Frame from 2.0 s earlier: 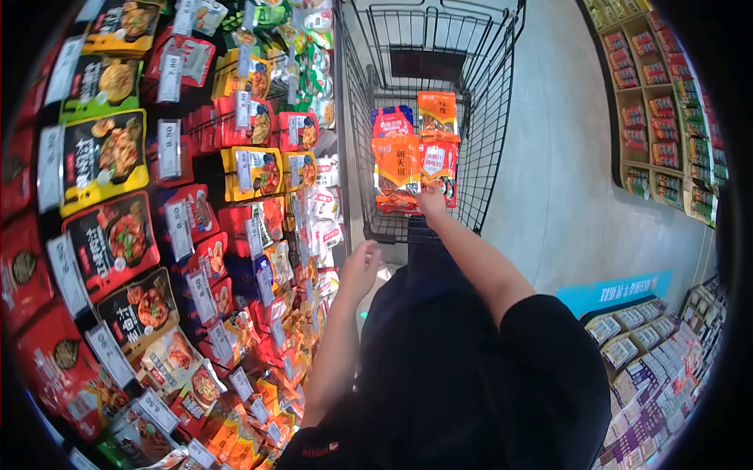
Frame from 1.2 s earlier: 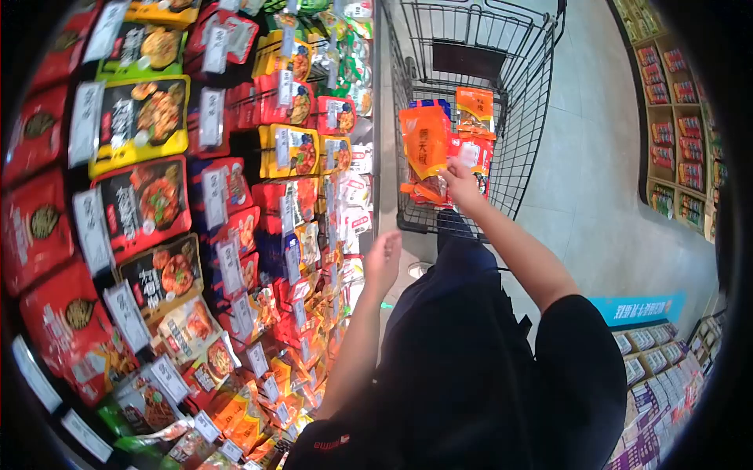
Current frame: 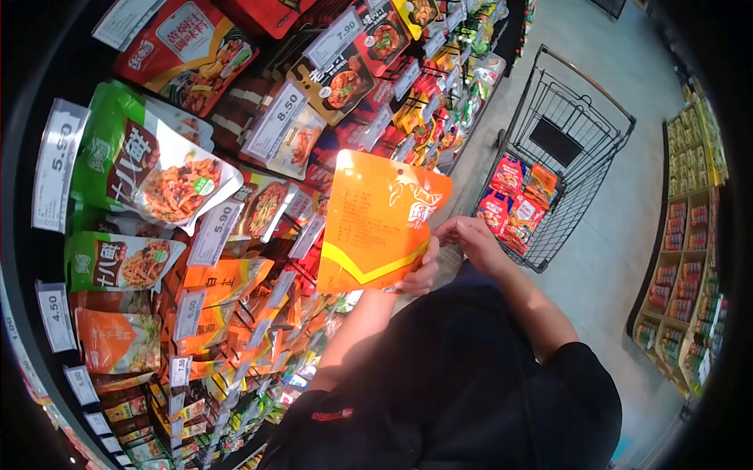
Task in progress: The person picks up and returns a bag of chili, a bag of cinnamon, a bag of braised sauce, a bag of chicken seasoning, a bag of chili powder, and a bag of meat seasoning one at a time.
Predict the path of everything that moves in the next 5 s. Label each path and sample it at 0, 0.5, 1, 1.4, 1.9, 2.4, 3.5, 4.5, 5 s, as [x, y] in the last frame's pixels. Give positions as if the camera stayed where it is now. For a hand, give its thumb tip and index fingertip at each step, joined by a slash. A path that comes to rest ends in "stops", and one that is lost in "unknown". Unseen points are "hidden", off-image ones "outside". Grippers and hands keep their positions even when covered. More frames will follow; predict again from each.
orange bag of dried chili: [379, 226] [436, 204] [359, 284] [297, 329] [281, 319] [263, 311] hidden hidden hidden
left hand: [398, 224]/[421, 264] [417, 221]/[414, 207] [361, 301]/[349, 286] [308, 340]/[298, 333] [291, 338]/[282, 331] [274, 331]/[271, 328] [343, 342]/[335, 334] [500, 227]/[498, 220] [505, 226]/[503, 221]
right hand: [460, 222]/[436, 232] [464, 205]/[453, 193] [369, 281]/[361, 254] [315, 345]/[286, 335] [297, 343]/[266, 341] [278, 332]/[253, 327] [396, 297]/[404, 297] [537, 210]/[536, 215] [543, 195]/[542, 199]

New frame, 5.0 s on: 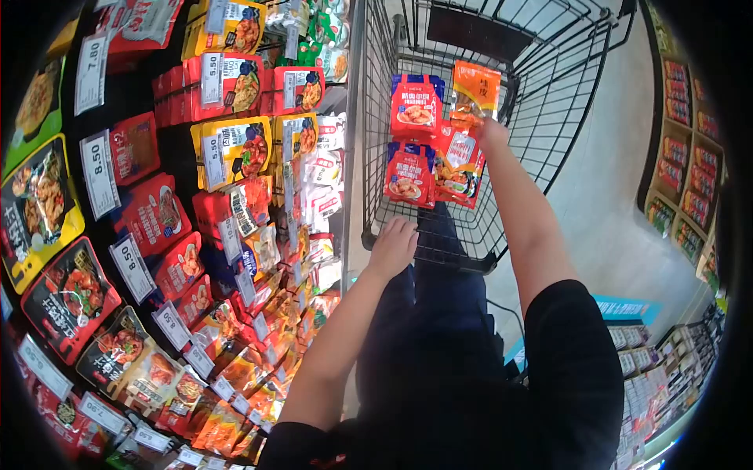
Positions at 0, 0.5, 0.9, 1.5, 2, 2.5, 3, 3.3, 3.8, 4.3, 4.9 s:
orange bag of cinnamon: [474, 95] [480, 102] [335, 312] [246, 399] [241, 443] [239, 454] [276, 390] [272, 381] [257, 386] [249, 377] [246, 375]
left hand: [416, 237]/[413, 227] [415, 241]/[415, 234] [287, 322]/[308, 299] [261, 427]/[248, 414] [236, 448]/[234, 449] [240, 459]/outside [279, 405]/[272, 392] [278, 396]/[274, 389] [269, 399]/[265, 392] [263, 392]/[259, 384] [258, 384]/[252, 379]
right hand: [484, 116]/[483, 119] [488, 123]/[485, 122] [390, 354]/[369, 337] [271, 413]/[267, 403] [252, 455]/[238, 437] [266, 421]/[252, 405] [263, 416]/[254, 395] [280, 413]/[256, 406] [289, 402]/[257, 406] [269, 390]/[246, 394] [262, 391]/[241, 396]

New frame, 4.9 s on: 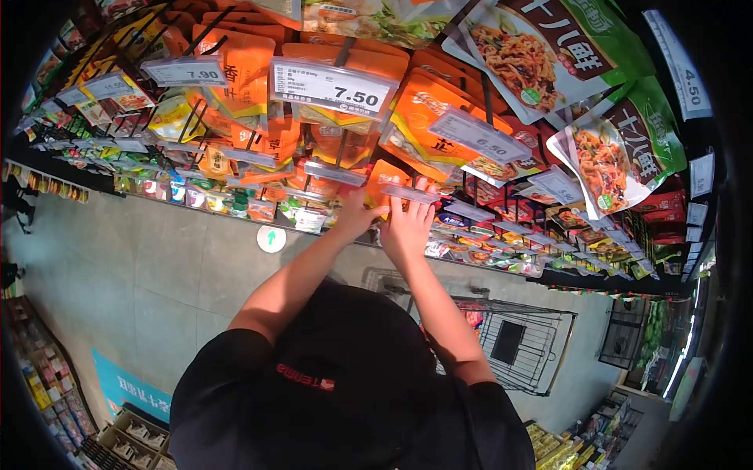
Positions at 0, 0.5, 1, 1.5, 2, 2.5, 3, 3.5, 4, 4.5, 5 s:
orange bag of cinnamon: [469, 342] [469, 342] [469, 342] [469, 342] [469, 342] [469, 342] [470, 343] [473, 340] [532, 318] [497, 265] [502, 263]
left hand: [386, 208]/[379, 191] [388, 209]/[381, 192] [384, 202]/[376, 193] [366, 245]/[366, 246] [419, 297]/[416, 295] [462, 340]/[458, 339] [456, 329]/[451, 329] [452, 334]/[447, 333] [514, 307]/[507, 308] [510, 266]/[507, 260] [528, 276]/[521, 298]
right hand: [393, 220]/[396, 184] [391, 217]/[396, 182] [387, 199]/[402, 167] [392, 202]/[407, 176] [444, 338]/[447, 330] [463, 352]/[461, 356] [464, 350]/[460, 358] [469, 343]/[464, 343] [526, 350]/[525, 348] [513, 308]/[508, 299] [536, 334]/[516, 303]

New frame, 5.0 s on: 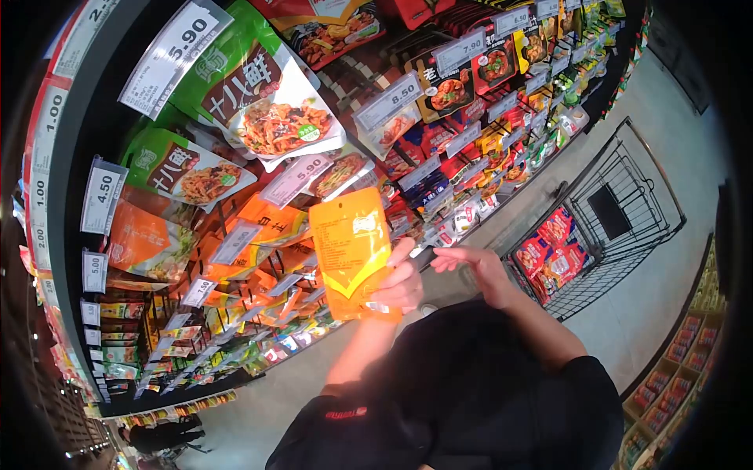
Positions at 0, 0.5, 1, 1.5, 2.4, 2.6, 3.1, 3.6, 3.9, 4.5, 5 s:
orange bag of cinnamon: [355, 254] [423, 249] [433, 269] [351, 254] [334, 249] [335, 249] [334, 242] hidden hidden hidden hidden
left hand: [378, 241]/[391, 264] [384, 234]/[403, 229] [423, 282]/[420, 266] [353, 274]/[346, 264] [338, 267]/[326, 255] [336, 265]/[324, 254] [333, 262]/[331, 258] [375, 296]/[377, 294] [430, 289]/[429, 285] [520, 275]/[517, 274] [512, 284]/[509, 284]
right hand: [481, 259]/[439, 249] [485, 258]/[455, 242] [448, 257]/[444, 247] [364, 289]/[337, 268] [345, 273]/[319, 260] [345, 273]/[319, 260] [327, 262]/[311, 240] [392, 296]/[384, 288] [499, 286]/[500, 289] [551, 291]/[551, 293] [550, 279]/[550, 285]

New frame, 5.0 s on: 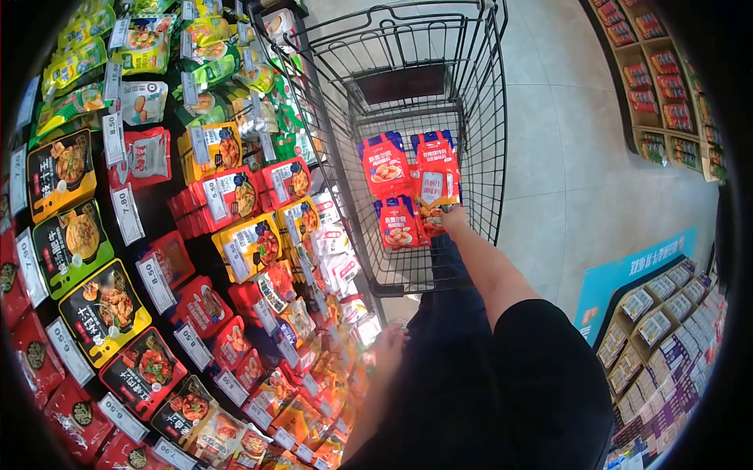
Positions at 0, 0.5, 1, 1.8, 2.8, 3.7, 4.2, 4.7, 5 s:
red bag of braised sauce: [434, 197] [422, 202] [265, 417] outside [314, 444] [294, 431] [289, 424] stops
left hand: [401, 332]/[401, 326] [390, 337]/[390, 328] [283, 435]/[279, 424] outside [319, 436]/[316, 426] [310, 433]/[305, 430] [305, 427]/[302, 423] stops
right hand: [440, 213]/[447, 212] [427, 219]/[433, 221] [320, 423]/[309, 419] outside [314, 457]/[295, 442] [319, 429]/[293, 440] [309, 425]/[286, 433] [308, 428]/[282, 439] [306, 428]/[280, 439]

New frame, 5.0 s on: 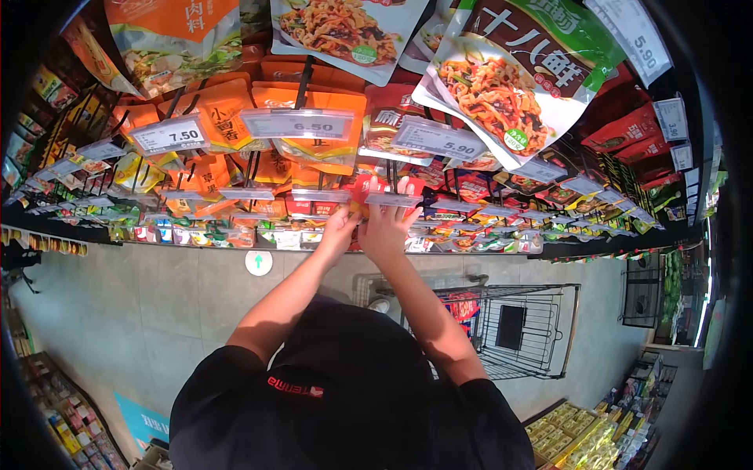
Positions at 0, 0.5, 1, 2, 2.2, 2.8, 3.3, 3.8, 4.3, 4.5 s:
red bag of braised sauce: [447, 339] [447, 339] [447, 339] [447, 339] [447, 339] [443, 335] [467, 347] [529, 307] [477, 296] [460, 285]
left hand: [359, 212]/[366, 206] [357, 214]/[364, 208] [358, 248]/[363, 250] [427, 300]/[424, 301] [455, 310]/[450, 310] [446, 322]/[441, 324] [442, 323]/[438, 325] [492, 303]/[497, 304] [446, 312]/[456, 293] [433, 303]/[441, 287]
right hand: [367, 222]/[376, 181] [363, 220]/[376, 180] [374, 222]/[378, 190] [443, 343]/[442, 344] [434, 350]/[431, 354] [424, 342]/[421, 344] [463, 348]/[461, 348] [527, 354]/[529, 352] [473, 346]/[473, 331] [462, 331]/[462, 318]

